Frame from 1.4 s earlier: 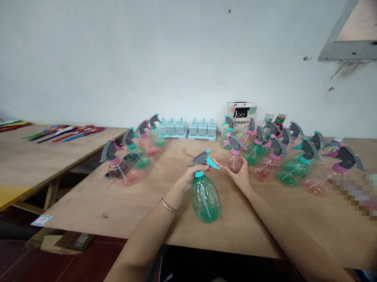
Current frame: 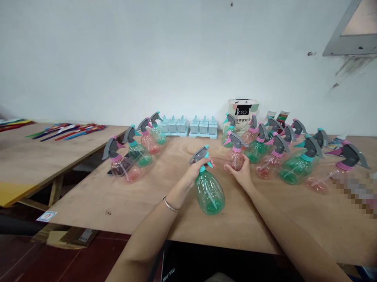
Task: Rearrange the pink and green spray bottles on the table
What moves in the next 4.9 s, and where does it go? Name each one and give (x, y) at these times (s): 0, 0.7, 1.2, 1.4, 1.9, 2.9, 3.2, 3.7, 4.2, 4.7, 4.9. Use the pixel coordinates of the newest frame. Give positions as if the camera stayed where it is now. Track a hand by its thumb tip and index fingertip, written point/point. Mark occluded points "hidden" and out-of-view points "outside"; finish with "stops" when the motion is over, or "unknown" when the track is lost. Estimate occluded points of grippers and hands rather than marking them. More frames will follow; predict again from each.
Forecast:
green spray bottle with teal trigger: (208, 184) (188, 159) (174, 139) (172, 136) (170, 130) stops
pink spray bottle with pink trigger: (236, 154) (235, 154) (236, 155) (236, 155) (235, 155) (221, 158) (208, 161) (209, 182) stops
pale green spray bottle with teal trigger: (229, 131) (229, 131) (229, 131) (229, 131) (229, 131) (229, 129) (229, 137) (237, 161) stops
left hand: (211, 158)/(211, 162) (195, 149)/(194, 143) unknown
right hand: (226, 165)/(240, 154) (226, 165)/(240, 154) (226, 165)/(240, 154) (225, 165)/(239, 154) (226, 165)/(239, 155) (223, 135)/(238, 131) (221, 141)/(236, 137) (231, 170)/(243, 159) stops

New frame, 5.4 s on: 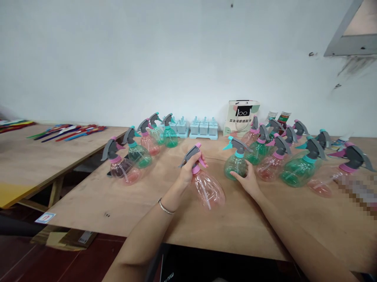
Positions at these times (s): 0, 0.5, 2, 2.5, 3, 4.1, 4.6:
pink spray bottle with pink trigger: (206, 183) (168, 160) (162, 142) (165, 141) stops
pale green spray bottle with teal trigger: (237, 161) hidden (234, 163) (222, 170) (210, 172) (218, 190) (215, 188)
pink spray bottle with pink trigger: (272, 162) (272, 162) (272, 162) (272, 162) (273, 156) (247, 164) (246, 164)
left hand: (203, 152)/(203, 159) (171, 140)/(170, 141) (174, 144)/(156, 141) (230, 164)/(214, 147) (210, 158)/(204, 148) (217, 161)/(214, 162) (215, 163)/(214, 163)

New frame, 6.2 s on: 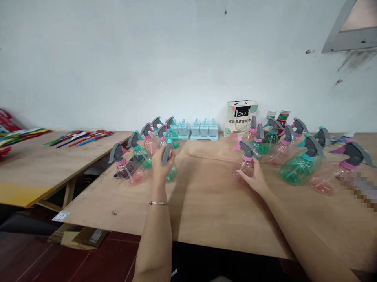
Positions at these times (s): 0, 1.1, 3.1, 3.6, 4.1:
pale green spray bottle with teal trigger: (168, 163) (158, 155) stops
pink spray bottle with pink trigger: (245, 164) (238, 165) hidden (216, 182) hidden
green spray bottle with pink trigger: (257, 143) (257, 143) (249, 157) stops
left hand: (175, 150)/(171, 146) (171, 157)/(154, 155) unknown
right hand: (238, 170)/(247, 156) (235, 173)/(241, 156) (242, 163)/(255, 151) stops

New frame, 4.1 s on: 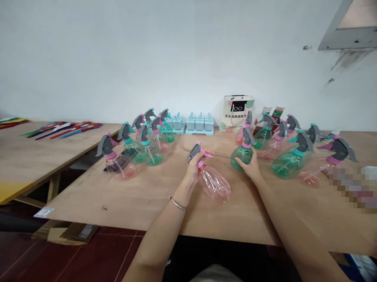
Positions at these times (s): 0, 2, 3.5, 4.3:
green spray bottle with pink trigger: (243, 152) (242, 153) (211, 171) (207, 184)
pink spray bottle with pink trigger: (244, 128) (244, 128) (245, 131) (234, 157)
right hand: (235, 158)/(248, 146) (234, 159)/(246, 146) (236, 138)/(251, 133) (228, 168)/(238, 152)

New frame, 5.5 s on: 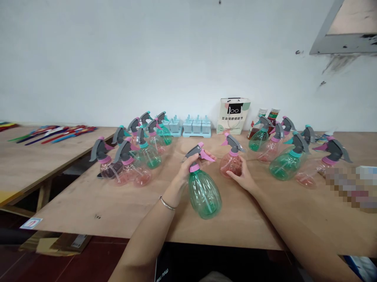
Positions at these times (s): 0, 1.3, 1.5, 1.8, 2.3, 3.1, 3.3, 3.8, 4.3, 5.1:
green spray bottle with pink trigger: (203, 186) (186, 153) (183, 145) (178, 134) (177, 128) stops
pink spray bottle with pink trigger: (232, 160) (231, 160) (231, 159) (231, 160) (231, 159) (212, 167) (208, 168) (205, 180) (206, 187) (212, 192)
green spray bottle with teal trigger: (287, 161) (287, 161) (287, 161) (287, 161) (287, 161) (287, 161) (287, 161) (285, 158) (239, 167) (241, 165)
left hand: (200, 154)/(205, 155) (195, 161)/(181, 150) (190, 152)/(177, 147) (186, 141)/(171, 137) (186, 137)/(172, 131) (219, 155)/(211, 142) (209, 158)/(207, 145) (205, 156)/(206, 155) (210, 159)/(211, 159) (207, 156)/(211, 158)
right hand: (227, 171)/(234, 154) (227, 171)/(235, 155) (226, 171)/(235, 155) (226, 172)/(234, 155) (225, 173)/(233, 156) (219, 181)/(220, 161) (267, 158)/(290, 150) (276, 155)/(310, 150) (236, 165)/(239, 159) (238, 163)/(241, 158)

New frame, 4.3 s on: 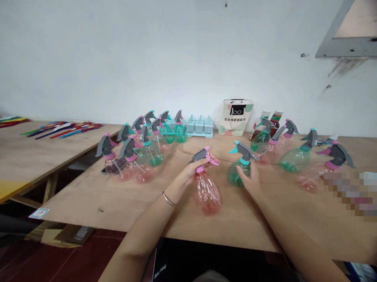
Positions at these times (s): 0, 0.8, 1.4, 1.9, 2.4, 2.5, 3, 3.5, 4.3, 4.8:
pink spray bottle with pink trigger: (206, 186) (212, 190) (214, 188) (212, 189) (187, 163) (185, 162) (174, 142) (175, 136) stops
green spray bottle with teal trigger: (240, 168) (241, 166) (241, 166) (241, 166) (241, 167) (241, 167) (240, 166) (239, 166) (220, 173) (210, 183)
pink spray bottle with pink trigger: (269, 148) (269, 148) (269, 148) (269, 148) (269, 148) (269, 148) (269, 148) (269, 148) (269, 148) (262, 150)
left hand: (211, 159)/(212, 159) (208, 155)/(212, 158) (205, 155)/(208, 161) (210, 158)/(209, 165) (195, 147)/(193, 143) (191, 145)/(188, 142) (182, 147)/(168, 140) (181, 145)/(168, 134) (232, 168)/(222, 152) (217, 162)/(217, 155)
right hand: (237, 166)/(240, 160) (239, 164)/(243, 159) (239, 165)/(243, 158) (238, 165)/(243, 159) (237, 166)/(243, 159) (237, 166)/(243, 159) (236, 167)/(242, 159) (235, 168)/(242, 159) (227, 183)/(220, 169) unknown

